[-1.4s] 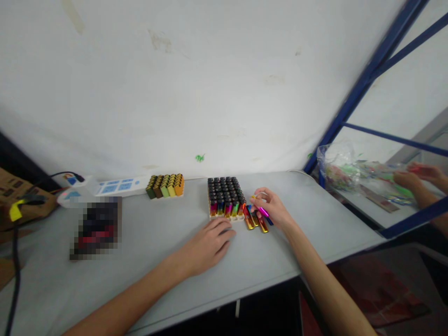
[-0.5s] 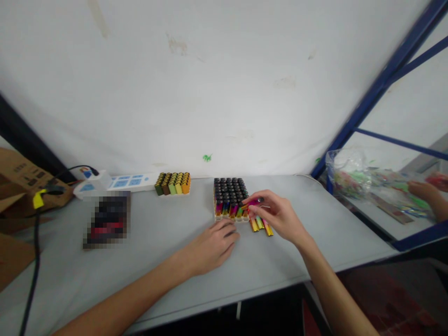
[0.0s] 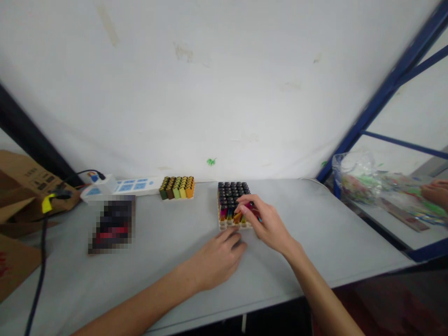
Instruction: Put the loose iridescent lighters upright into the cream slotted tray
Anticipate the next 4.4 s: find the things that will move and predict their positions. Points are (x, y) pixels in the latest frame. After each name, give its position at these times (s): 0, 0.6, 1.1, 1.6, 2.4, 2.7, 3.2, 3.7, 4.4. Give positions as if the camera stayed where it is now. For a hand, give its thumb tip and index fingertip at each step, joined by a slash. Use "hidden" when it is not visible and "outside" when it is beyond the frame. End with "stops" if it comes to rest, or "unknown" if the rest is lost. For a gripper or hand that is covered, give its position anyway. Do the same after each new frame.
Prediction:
pink-gold iridescent lighter: (243, 212) (236, 210) (236, 210) (230, 213) (216, 224) (200, 229) (193, 235) (226, 213) (236, 207)
left hand: (240, 254)/(245, 251) (241, 256)/(242, 251) (240, 255)/(244, 250) (241, 255)/(243, 250) (240, 254)/(244, 249) (240, 254)/(242, 249) (249, 273)/(255, 266) (256, 283)/(258, 278) outside
right hand: (241, 208)/(235, 202) (237, 210)/(225, 203) (236, 208)/(229, 201) (233, 218)/(223, 209) (231, 213)/(228, 213) (222, 217)/(222, 216) (190, 241)/(191, 234) (225, 210)/(216, 206) (236, 198)/(235, 196)

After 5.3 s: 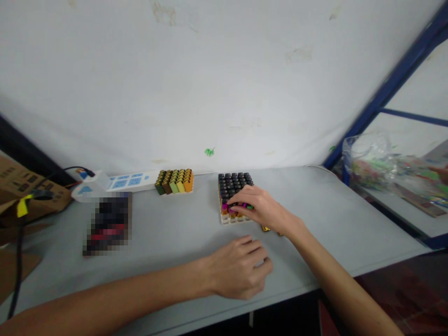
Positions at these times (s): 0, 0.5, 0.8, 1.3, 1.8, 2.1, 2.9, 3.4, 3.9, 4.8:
blue-gold iridescent lighter: (283, 214) (283, 214) (280, 214) (282, 202) (257, 206) (255, 214) (259, 220) (254, 206) (225, 213) (226, 209)
left hand: (264, 276)/(262, 270) (253, 257)/(259, 248) (252, 255)/(258, 244) (253, 254)/(260, 244) (255, 260)/(260, 255) stops
right hand: (230, 211)/(226, 208) (273, 194)/(271, 192) (277, 212)/(276, 202) (278, 198)/(273, 194) (255, 211)/(252, 203) (251, 217)/(259, 204) (248, 221)/(248, 209) (251, 211)/(249, 199) (227, 215)/(220, 210) (278, 215)/(278, 206)

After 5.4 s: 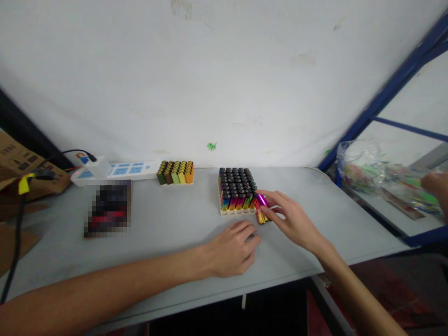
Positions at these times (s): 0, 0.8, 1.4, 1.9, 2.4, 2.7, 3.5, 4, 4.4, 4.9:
pink-gold iridescent lighter: (264, 203) (230, 206) (231, 205) (225, 206) stops
blue-gold iridescent lighter: (265, 217) hidden hidden hidden (264, 207) (267, 202) (253, 188) (281, 200) (279, 200) (244, 205)
pink-gold iridescent lighter: hidden hidden hidden hidden hidden (251, 190) (253, 188) (274, 198) (269, 209) (269, 209)
cream slotted tray for iridescent lighters: (238, 200) (238, 200) (238, 200) (238, 200) (238, 200) (228, 204) (234, 199) stops
left hand: (253, 251)/(255, 247) (255, 253)/(257, 246) (254, 252)/(256, 245) (252, 249)/(255, 234) (248, 242)/(250, 227) (242, 238)/(244, 230) (244, 236)/(249, 226) (246, 238)/(250, 227) (250, 250)/(252, 240) (252, 252)/(252, 239)
right hand: (263, 208)/(255, 194) (229, 211)/(222, 208) (229, 205)/(225, 203) (231, 209)/(223, 204) (263, 209)/(262, 200) (269, 209)/(262, 202) (251, 187)/(251, 185) (272, 200)/(274, 199) (275, 197)/(272, 190) (243, 204)/(239, 194)

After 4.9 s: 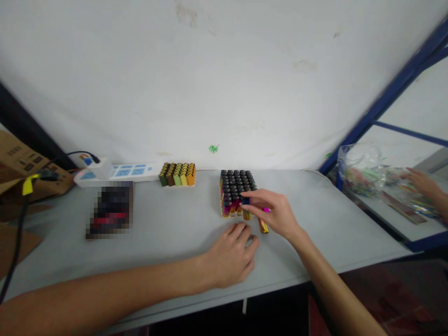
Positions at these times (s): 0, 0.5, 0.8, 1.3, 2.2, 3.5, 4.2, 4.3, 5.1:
blue-gold iridescent lighter: (246, 207) (237, 206) (234, 210) stops
pink-gold iridescent lighter: (267, 210) hidden hidden hidden (270, 205) (242, 208) stops
red-gold iridescent lighter: (263, 224) (263, 224) (263, 224) (263, 224) (263, 224) (263, 221) (277, 220) (273, 216) (249, 207)
right hand: (245, 207)/(241, 197) (242, 207)/(236, 201) (237, 209)/(230, 206) (239, 208)/(234, 207) (269, 208)/(262, 196) (258, 210)/(256, 199) (278, 224)/(272, 210) (274, 217)/(271, 206) (252, 209)/(246, 202)

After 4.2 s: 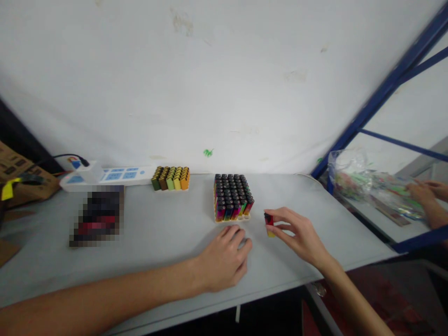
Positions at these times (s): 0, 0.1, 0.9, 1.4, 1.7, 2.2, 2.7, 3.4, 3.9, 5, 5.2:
red-gold iridescent lighter: (270, 224) (266, 220) (242, 212) (244, 212) (245, 211) hidden hidden hidden hidden hidden hidden
cream slotted tray for iridescent lighters: (233, 206) (233, 206) (233, 206) (233, 206) (228, 207) (224, 210) (224, 209) (236, 205) (246, 200) (257, 201) (256, 201)
cream tray of blue, green and red lighters: (230, 182) (230, 182) (230, 182) (230, 182) (230, 182) (228, 186) (224, 189) (206, 195) (207, 195) (206, 190) (206, 190)
left hand: (245, 259)/(247, 248) (245, 259)/(246, 250) (246, 261)/(246, 250) (245, 190)/(249, 190) (251, 178)/(250, 168) (247, 185)/(242, 186) (245, 183)/(238, 190) (221, 177)/(215, 181) (221, 173)/(214, 175) (269, 214)/(265, 179) (268, 214)/(268, 180)
right hand: (270, 228)/(264, 214) (266, 221)/(264, 210) (245, 214)/(239, 207) (246, 218)/(245, 200) (246, 219)/(248, 200) (238, 222)/(238, 215) (218, 220)/(221, 205) (227, 206)/(234, 193) (239, 191)/(248, 186) (260, 178)/(256, 186) (262, 181)/(259, 185)

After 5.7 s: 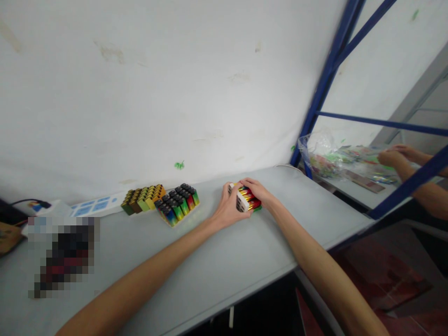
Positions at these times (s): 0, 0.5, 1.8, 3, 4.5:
cream slotted tray for iridescent lighters: (240, 200) (245, 194) (253, 190) (243, 198) (239, 201)
bunch of iridescent lighters: (250, 198) (255, 197) (258, 202) (258, 198) (264, 209)
left hand: (249, 213)/(243, 184) (251, 208)/(251, 182) (257, 206)/(257, 184) (256, 214)/(250, 189) (251, 216)/(244, 187)
right hand: (240, 182)/(240, 185) (247, 180)/(245, 183) (255, 173)/(250, 185) (256, 180)/(252, 186) (250, 188)/(246, 190)

